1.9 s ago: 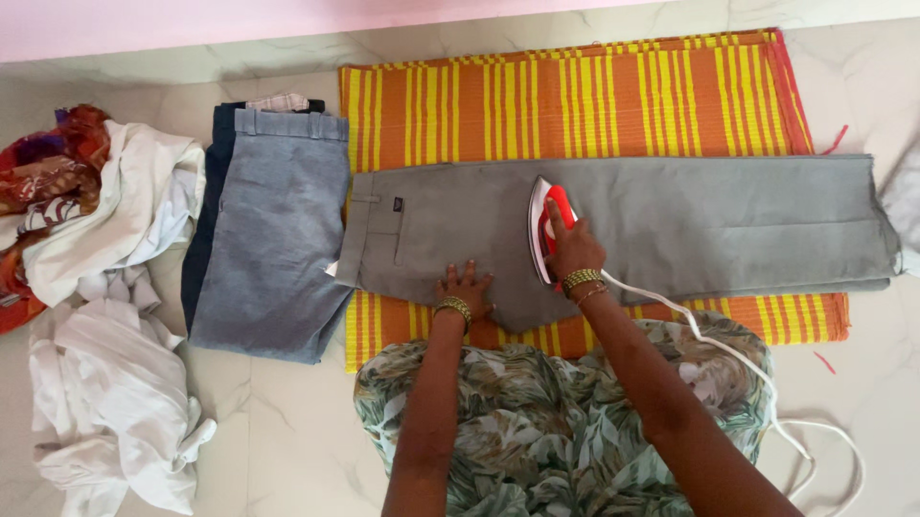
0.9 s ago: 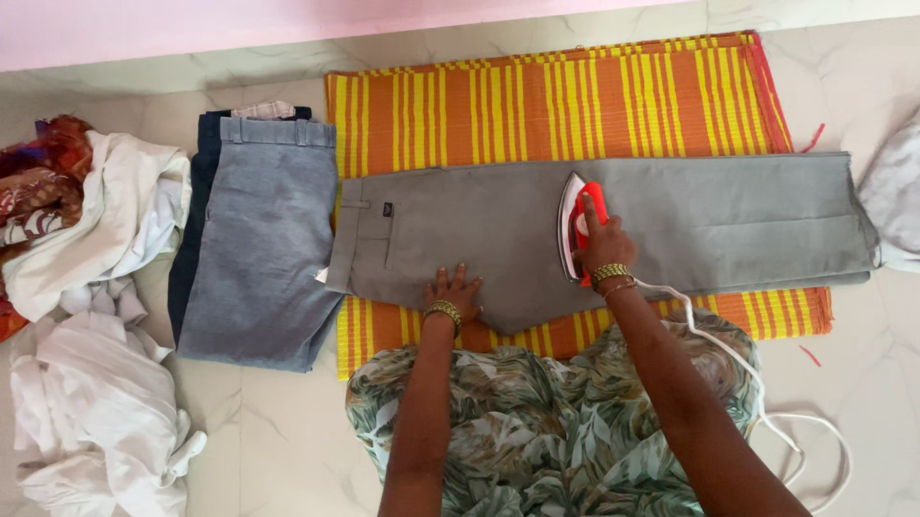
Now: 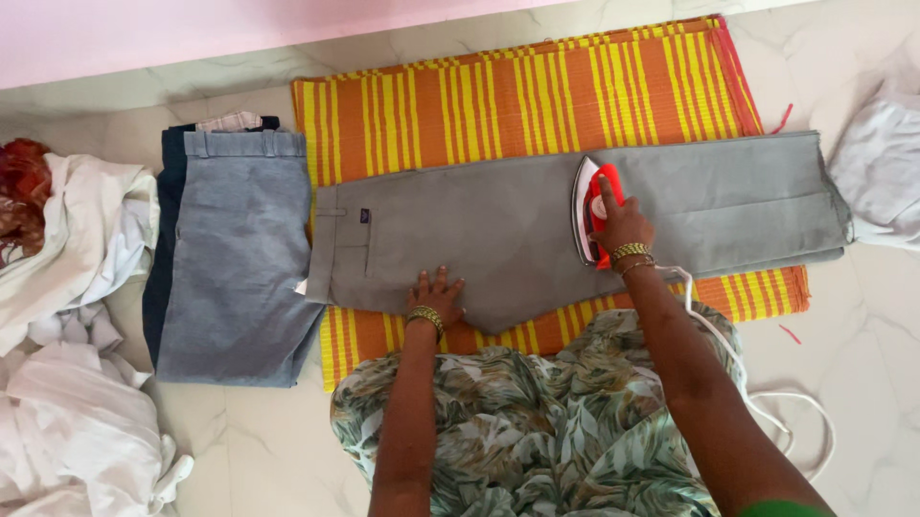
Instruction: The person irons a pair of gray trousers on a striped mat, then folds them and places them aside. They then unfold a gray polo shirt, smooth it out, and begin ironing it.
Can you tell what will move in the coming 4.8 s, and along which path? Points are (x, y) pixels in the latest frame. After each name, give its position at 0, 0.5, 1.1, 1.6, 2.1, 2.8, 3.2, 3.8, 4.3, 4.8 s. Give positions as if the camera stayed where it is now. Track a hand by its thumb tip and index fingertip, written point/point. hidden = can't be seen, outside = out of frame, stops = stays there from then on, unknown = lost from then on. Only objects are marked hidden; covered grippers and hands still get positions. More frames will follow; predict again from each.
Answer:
red and white corded iron: (598, 213) (620, 214) (656, 211) (677, 210) (696, 211) (730, 185) (753, 189) (785, 172) (791, 182) (808, 183)
left hand: (464, 312)/(461, 280) (463, 314)/(460, 281) (464, 314)/(462, 282) (463, 315)/(461, 281) (464, 296)/(450, 255) (510, 276)/(440, 230) (511, 274)/(441, 231) (512, 276)/(441, 232) (509, 279)/(439, 234) (503, 280)/(434, 233)
right hand: (591, 241)/(603, 176) (612, 242)/(626, 178) (644, 238)/(666, 174) (665, 238)/(691, 174) (683, 240)/(709, 176) (722, 215)/(747, 150) (740, 220)/(768, 155) (769, 201)/(805, 135) (777, 214)/(811, 147) (794, 212)/(831, 144)

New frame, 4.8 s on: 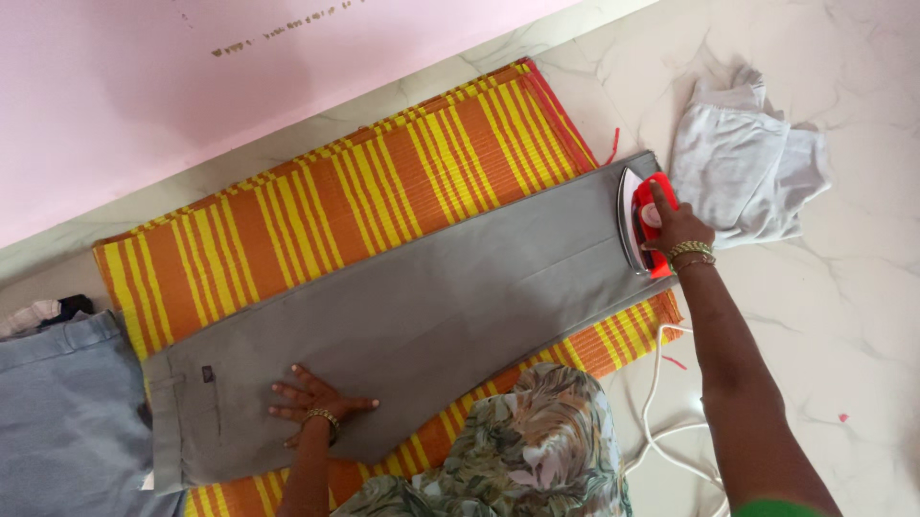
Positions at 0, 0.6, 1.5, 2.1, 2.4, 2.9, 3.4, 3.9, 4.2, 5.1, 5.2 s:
red and white corded iron: (647, 221) (638, 229) (588, 244) (561, 246) (546, 262) (513, 269) (478, 280) (462, 313) (450, 339) (404, 339) (401, 340)
left hand: (378, 398)/(291, 369) (377, 398)/(291, 370) (376, 394)/(290, 366) (375, 396)/(290, 367) (375, 396)/(289, 367) (369, 399)/(283, 371) (339, 470)/(322, 418) (230, 447)/(198, 451) (186, 457)/(149, 465) (154, 465)/(101, 467) (233, 475)/(203, 449)
right hand: (644, 251)/(655, 180) (645, 242)/(664, 193) (605, 257)/(616, 224) (576, 256)/(584, 223) (561, 273)/(568, 241) (526, 280)/(534, 246) (488, 290)/(496, 257) (477, 321)/(481, 287) (464, 348)/(472, 312) (416, 348)/(424, 312) (412, 347)/(420, 311)

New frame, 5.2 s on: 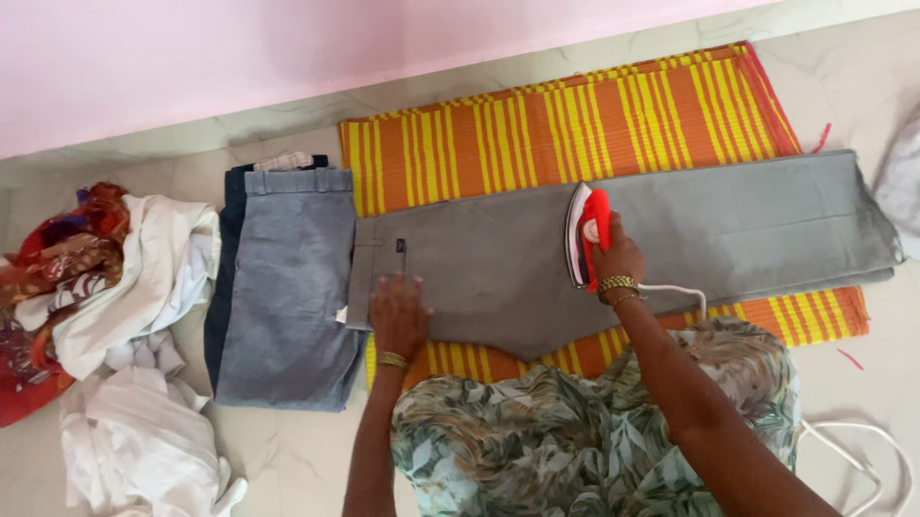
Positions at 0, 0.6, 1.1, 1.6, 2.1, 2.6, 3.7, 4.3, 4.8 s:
red and white corded iron: (588, 236) (541, 229) (509, 237) (493, 234) (455, 243) (465, 272) (524, 228) (574, 227) (605, 220)
left hand: (428, 309)/(414, 278) (459, 339)/(443, 306) (461, 340)/(448, 309) stops
right hand: (597, 244)/(614, 212) (553, 236)/(570, 202) (528, 243)/(540, 208) (513, 241)/(525, 204) (486, 248)/(475, 212) (489, 291)/(487, 251) (545, 239)/(542, 206) (595, 234)/(593, 201) (625, 227)/(631, 191)

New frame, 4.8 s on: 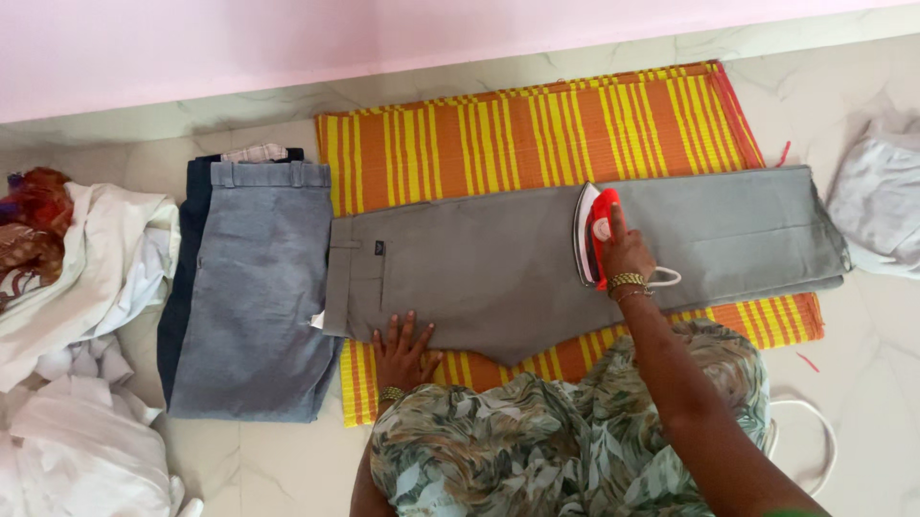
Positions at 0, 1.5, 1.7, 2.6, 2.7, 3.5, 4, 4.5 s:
red and white corded iron: (597, 236) (684, 256) (684, 256) (684, 256) (674, 259) (696, 233) (726, 220) (753, 211)
left hand: (440, 355)/(429, 325) (428, 329)/(406, 303) (519, 334)/(500, 303) (535, 358)/(537, 322) stops
right hand: (609, 240)/(617, 205) (809, 295)/(807, 286) (871, 312)/(863, 308) (672, 288)/(711, 230) (650, 295)/(680, 233) (674, 279)/(703, 213) (698, 268)/(732, 199) (723, 261)/(762, 193)

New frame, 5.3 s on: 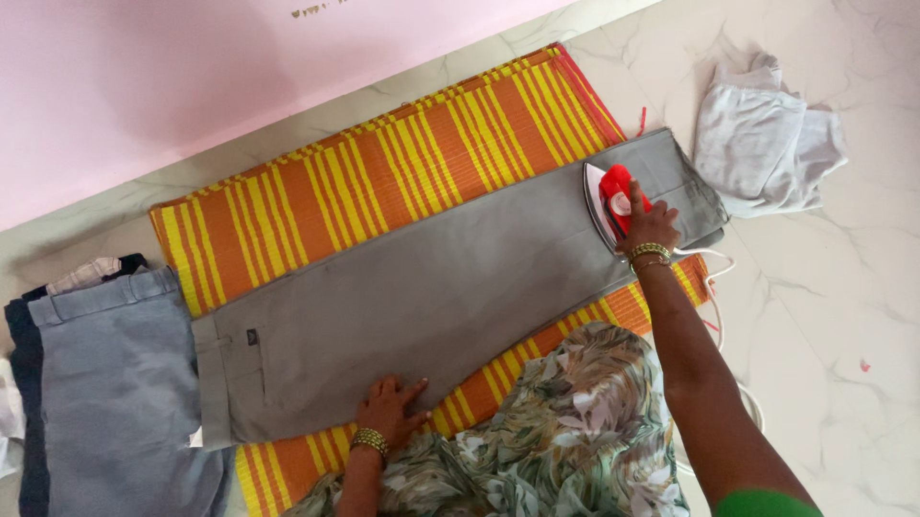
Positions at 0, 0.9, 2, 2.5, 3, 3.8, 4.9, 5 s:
red and white corded iron: (614, 207) (641, 219) (597, 243) (541, 276) (529, 271) (477, 277) (403, 306) (394, 323)
left hand: (429, 417)/(424, 382) (427, 415)/(421, 381) (422, 418)/(419, 384) (419, 414)/(414, 395) (419, 414)/(414, 398) (417, 413)/(404, 400) (403, 395)/(376, 368) (399, 391)/(370, 367)
right hand: (616, 253)/(636, 178) (651, 241)/(661, 189) (614, 248)/(622, 213) (554, 280)/(567, 239) (545, 274)/(560, 236) (499, 279)/(508, 236) (436, 303)/(438, 260) (431, 320)/(432, 277)

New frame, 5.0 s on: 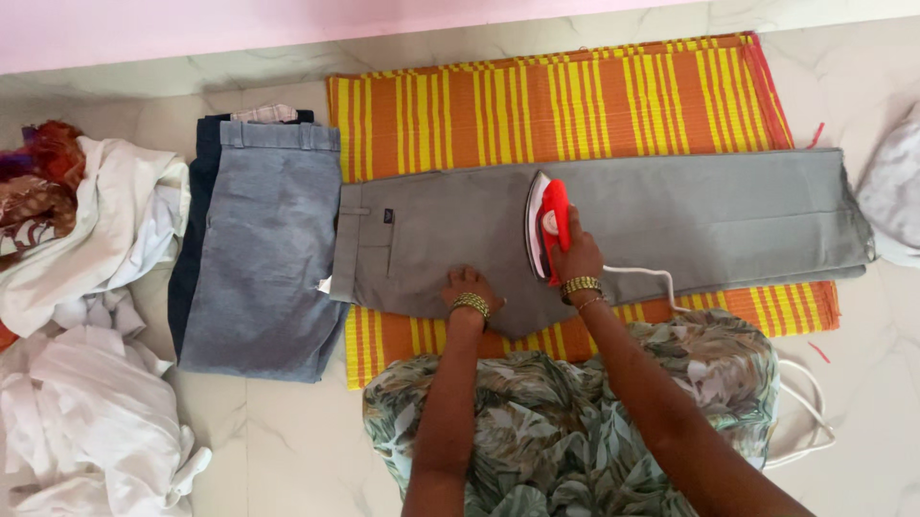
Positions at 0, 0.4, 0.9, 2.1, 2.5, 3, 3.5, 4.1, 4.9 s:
red and white corded iron: (548, 227) (534, 219) (521, 222) (532, 261) (550, 292) (544, 267) (555, 247) (582, 228) (623, 220)
left hand: (506, 302)/(480, 274) (505, 302)/(483, 270) (503, 302)/(481, 272) (489, 302)/(480, 278) (495, 305)/(482, 279) (502, 309)/(492, 269) (502, 313)/(500, 277) stops
right hand: (557, 247)/(574, 205) (542, 233)/(557, 194) (531, 236)/(542, 196) (558, 276)/(547, 234) (572, 314)/(567, 268) (549, 291)/(564, 233) (557, 271)/(567, 217) (575, 248)/(599, 197) (615, 239)/(648, 188)

